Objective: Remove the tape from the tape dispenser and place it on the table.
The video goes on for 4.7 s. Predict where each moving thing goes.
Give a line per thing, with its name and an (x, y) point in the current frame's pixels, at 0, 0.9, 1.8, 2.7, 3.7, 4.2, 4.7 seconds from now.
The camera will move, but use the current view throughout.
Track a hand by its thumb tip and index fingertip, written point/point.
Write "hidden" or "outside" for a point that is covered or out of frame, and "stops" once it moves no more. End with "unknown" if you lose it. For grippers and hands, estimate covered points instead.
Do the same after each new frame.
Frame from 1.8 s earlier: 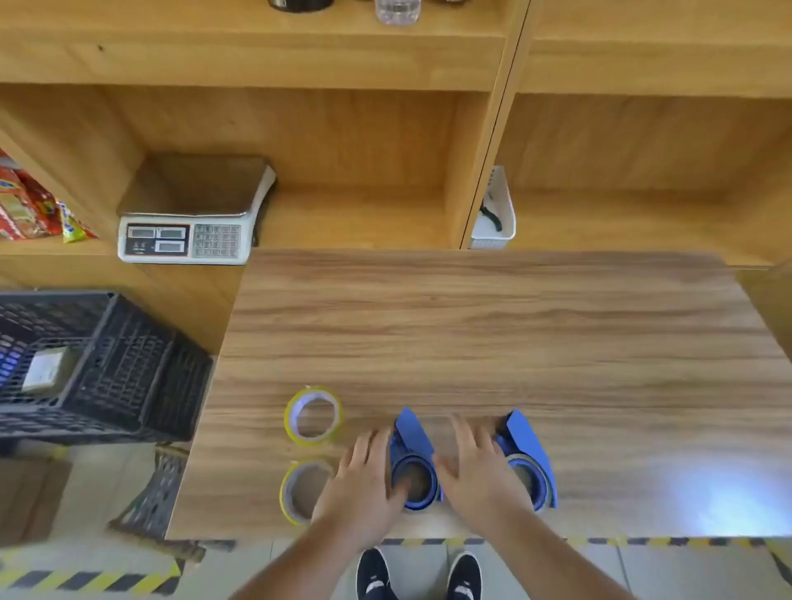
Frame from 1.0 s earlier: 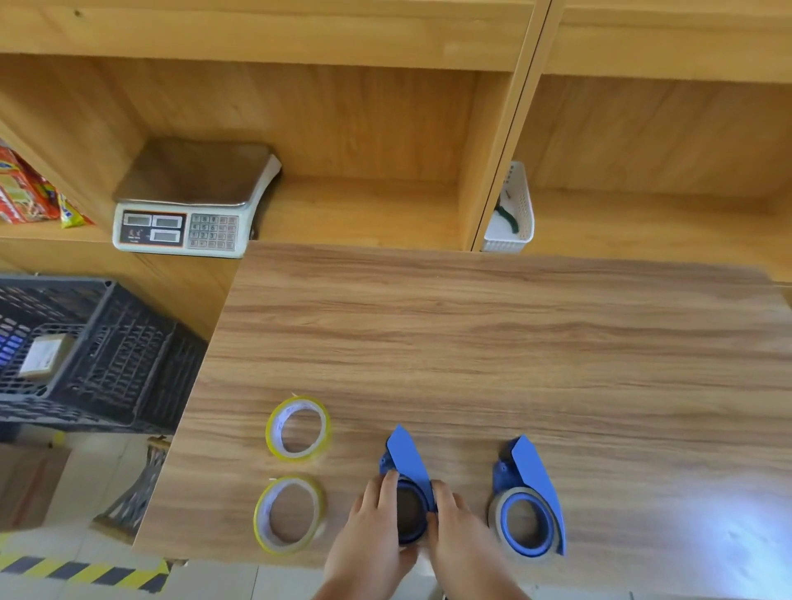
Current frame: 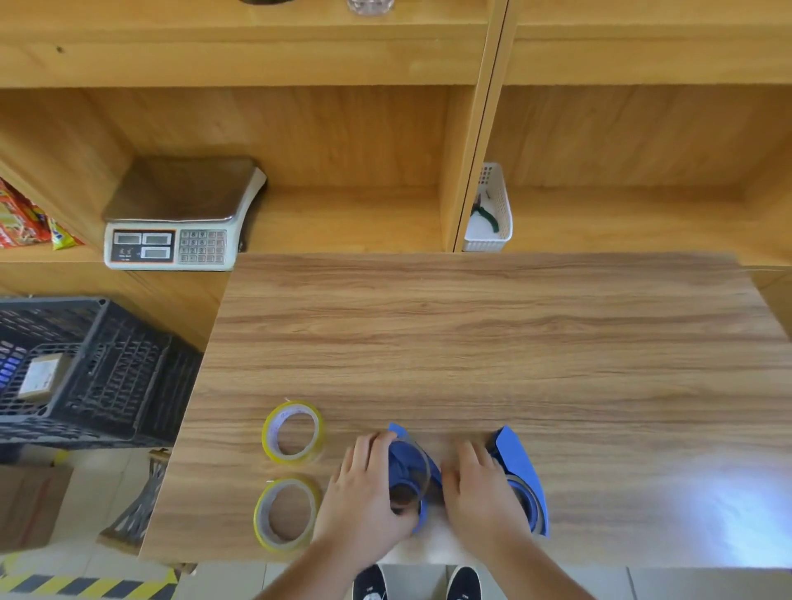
thin tape roll with red print: (408, 471) (406, 353) stops
clear tape roll with white core: (525, 506) (525, 506) (519, 503) (517, 514) (513, 369) (508, 361) (502, 362)
left hand: (415, 502)/(397, 431) (417, 371)/(395, 322) (539, 524)/(508, 447) (531, 543)/(504, 466) (529, 389)/(501, 328) (518, 381)/(500, 326) (466, 401)/(446, 344)
right hand: (449, 463)/(451, 452) (473, 412)/(497, 374) (547, 484)/(555, 447) (572, 510)/(565, 499) (568, 413)/(587, 386) (567, 416)/(578, 392) (492, 414)/(507, 384)

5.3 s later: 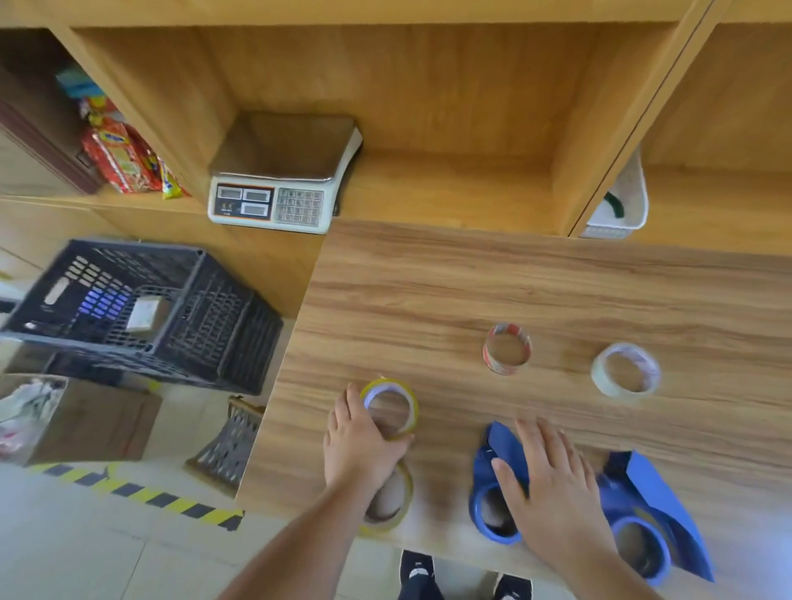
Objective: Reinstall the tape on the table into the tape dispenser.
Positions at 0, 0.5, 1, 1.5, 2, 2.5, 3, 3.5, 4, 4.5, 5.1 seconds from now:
yellow tape roll: (389, 408) (419, 405) (501, 513) (506, 510) stops
yellow tape roll: (386, 497) (386, 497) (386, 497) (386, 497) (386, 497) (380, 501) (378, 493) (437, 462) (675, 558) (659, 555) (656, 558)
left hand: (417, 434)/(350, 383) (449, 432)/(391, 375) (546, 563)/(472, 473) (553, 548)/(480, 478) (554, 542)/(475, 474) (422, 532)/(351, 474) (410, 527)/(348, 464) (471, 508)/(404, 434) outside/(638, 496) outside/(620, 506) outside/(609, 497)
right hand: (500, 462)/(518, 423) (523, 465)/(542, 424) (564, 481)/(571, 439) (576, 495)/(581, 453) (566, 496)/(571, 455) (464, 494)/(476, 443) (434, 498)/(449, 449) (536, 485)/(548, 438) (749, 536)/(738, 493) (755, 549)/(746, 508) (719, 542)/(705, 502)

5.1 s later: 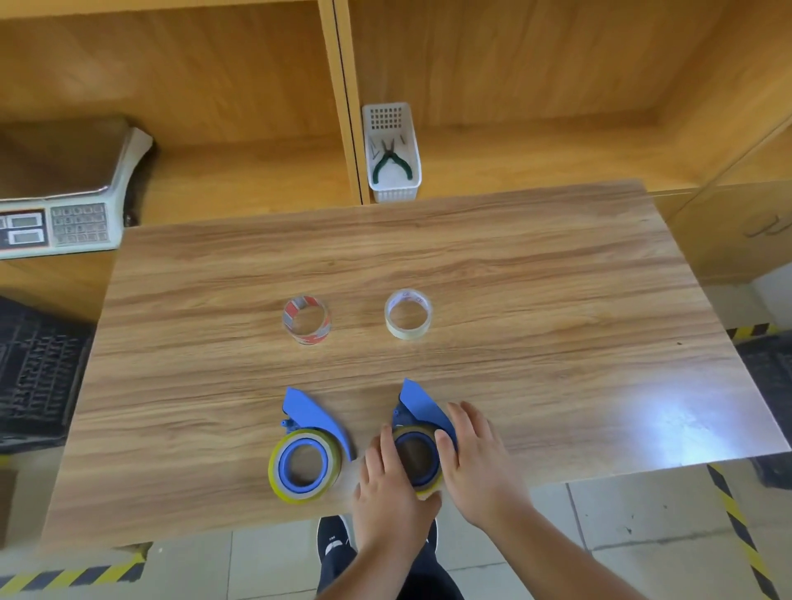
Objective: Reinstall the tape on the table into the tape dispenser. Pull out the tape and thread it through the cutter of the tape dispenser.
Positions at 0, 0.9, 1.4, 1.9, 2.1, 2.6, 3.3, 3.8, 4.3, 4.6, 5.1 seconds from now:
blue tape dispenser: (308, 435) (305, 433) (299, 432) (293, 408) (282, 382) (249, 341) (283, 367) (302, 375) (280, 387) (225, 446) (234, 445)
yellow tape roll: (304, 464) (302, 465) (296, 463) (285, 450) (267, 434) (193, 433) outside outside outside outside outside
left hand: (447, 488)/(384, 423) (295, 464)/(279, 445) (282, 463)/(280, 452) (264, 438)/(259, 420) (252, 422)/(237, 407) (175, 411)/(140, 353) outside/(46, 506) (47, 559)/(45, 590) (52, 473)/(95, 449) (68, 468)/(115, 428) (216, 340)/(231, 326)
right hand: (442, 430)/(448, 402) (311, 446)/(341, 402) (310, 449)/(329, 420) (309, 442)/(312, 413) (296, 420)/(290, 398) (250, 385)/(247, 368) (222, 515)/(251, 397) (259, 467)/(236, 407) (250, 466)/(213, 436) (239, 497)/(203, 438) (238, 514)/(187, 480)

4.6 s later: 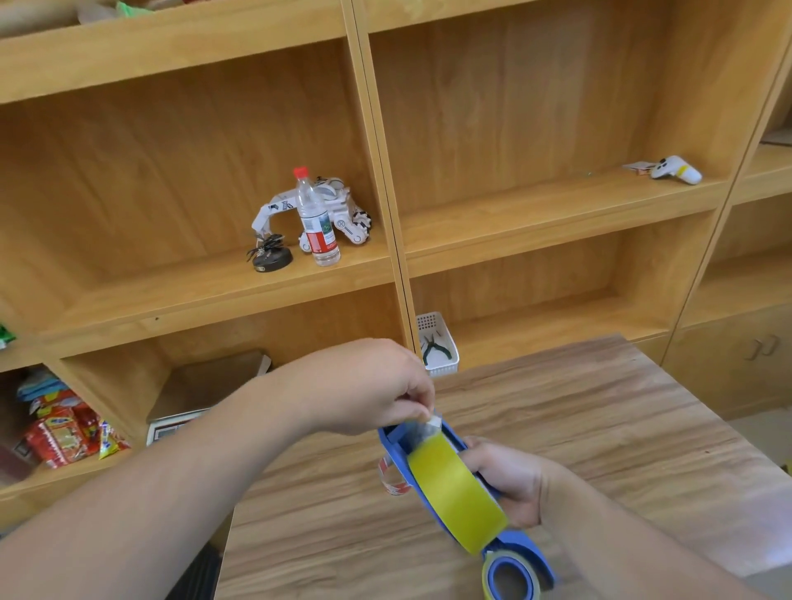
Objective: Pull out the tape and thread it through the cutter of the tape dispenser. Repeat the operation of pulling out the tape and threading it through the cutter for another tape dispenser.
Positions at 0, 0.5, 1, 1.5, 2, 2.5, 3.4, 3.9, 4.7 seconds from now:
blue tape dispenser: (421, 468) (433, 451) (439, 432) (432, 446) (422, 468) (408, 471) (406, 552) (392, 575) (386, 582)
yellow tape roll: (457, 491) (472, 486) (463, 480) (455, 503) (448, 522) (425, 529) (402, 585) outside outside
left hand: (432, 410)/(425, 415) (453, 384)/(448, 387) (413, 357)/(411, 366) (396, 362)/(391, 372) (391, 407)/(399, 418) (388, 423)/(397, 414) (383, 577)/(374, 569) outside/(365, 595) (362, 594)/(355, 591)
right hand: (434, 483)/(403, 477) (439, 478)/(413, 475) (446, 478)/(419, 469) (441, 497)/(425, 484) (442, 523)/(421, 513) (422, 520)/(421, 519) (404, 579)/(410, 560) (397, 593)/(401, 564) (389, 598)/(405, 562)

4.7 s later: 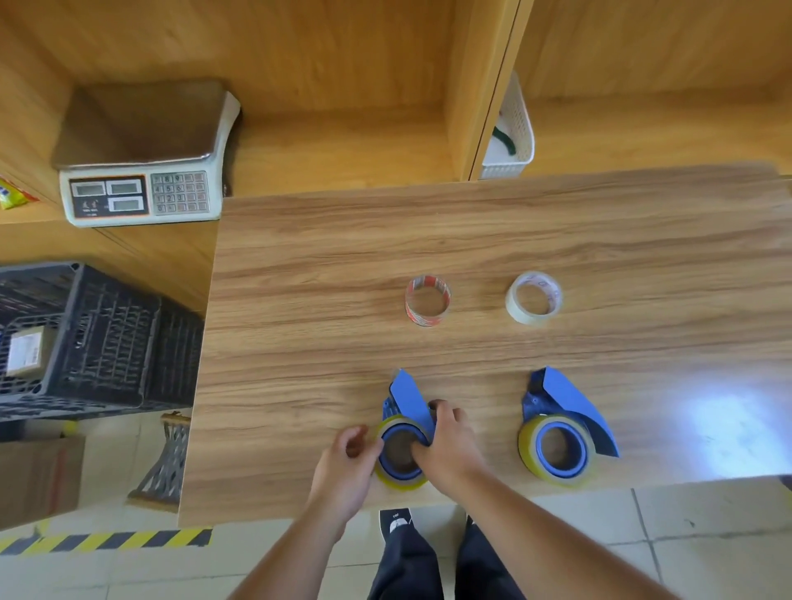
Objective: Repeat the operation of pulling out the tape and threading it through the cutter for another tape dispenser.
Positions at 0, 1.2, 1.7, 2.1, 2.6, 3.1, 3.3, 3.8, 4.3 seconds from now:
blue tape dispenser: (563, 421) (543, 420) (562, 398) (584, 338) (610, 294) (606, 297) (596, 308) (560, 382) (572, 345)
yellow tape roll: (556, 448) (557, 449) (578, 432) (605, 388) (728, 425) (762, 464) (753, 494) (782, 558) outside
left hand: (381, 436)/(370, 426) (554, 449)/(543, 441) (578, 424)/(540, 404) (609, 393)/(581, 370) (756, 446)/(791, 375) outside outside outside outside
right hand: (413, 441)/(430, 402) (575, 444)/(582, 410) (601, 425)/(589, 395) (621, 385)/(609, 358) (713, 422)/(628, 362) (680, 416)/(619, 366) (692, 454)/(610, 391) (655, 475)/(732, 516) (678, 462)/(605, 404)

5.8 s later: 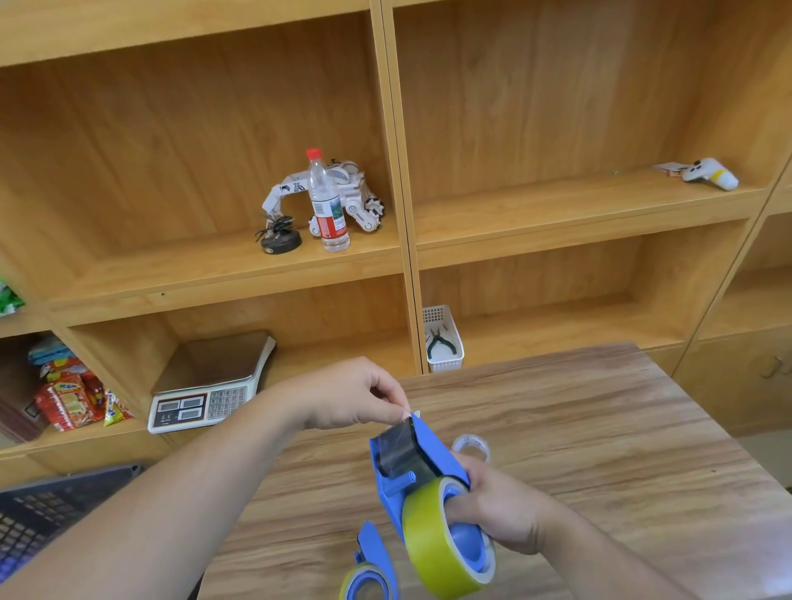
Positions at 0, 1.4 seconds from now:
blue tape dispenser: (421, 482) (477, 556)
yellow tape roll: (448, 538) (480, 589)
left hand: (405, 416)/(405, 425) (465, 570)/(453, 562)
right hand: (436, 514)/(418, 493) (490, 579)/(492, 562)

